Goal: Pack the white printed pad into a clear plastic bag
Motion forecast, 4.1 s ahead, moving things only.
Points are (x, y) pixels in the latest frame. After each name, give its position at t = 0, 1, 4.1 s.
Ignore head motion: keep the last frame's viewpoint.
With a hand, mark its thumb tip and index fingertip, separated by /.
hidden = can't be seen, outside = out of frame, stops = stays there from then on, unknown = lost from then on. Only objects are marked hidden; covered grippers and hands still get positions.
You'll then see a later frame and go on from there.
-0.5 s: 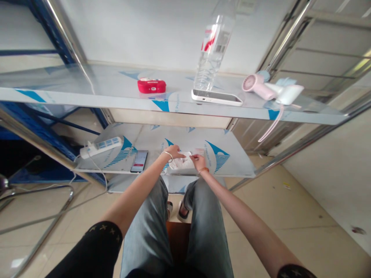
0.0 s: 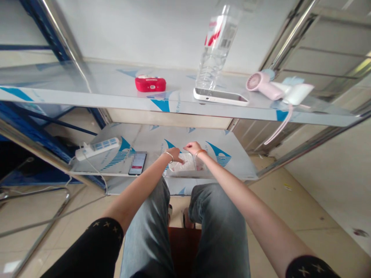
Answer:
clear plastic bag: (196, 160) (194, 159) (186, 158)
left hand: (185, 164)/(178, 158) (178, 161)/(173, 157) (171, 157)/(175, 151)

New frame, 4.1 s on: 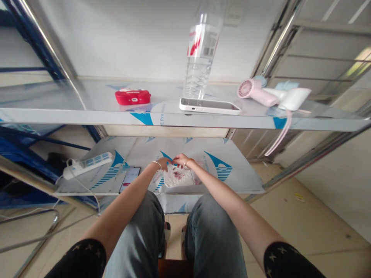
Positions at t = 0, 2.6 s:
left hand: (166, 172)/(171, 164) (174, 161)/(175, 162)

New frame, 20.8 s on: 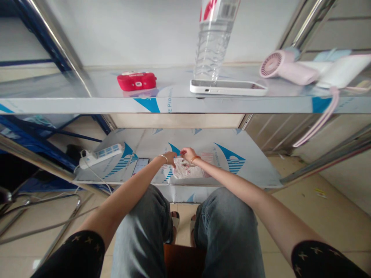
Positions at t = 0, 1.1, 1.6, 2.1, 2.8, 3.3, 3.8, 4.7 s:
left hand: (174, 169)/(177, 159) (174, 167)/(176, 157) (175, 167)/(176, 157) (174, 166)/(175, 156) (178, 161)/(178, 155) (177, 162)/(177, 155) (178, 161)/(180, 157) (183, 159)/(183, 160)

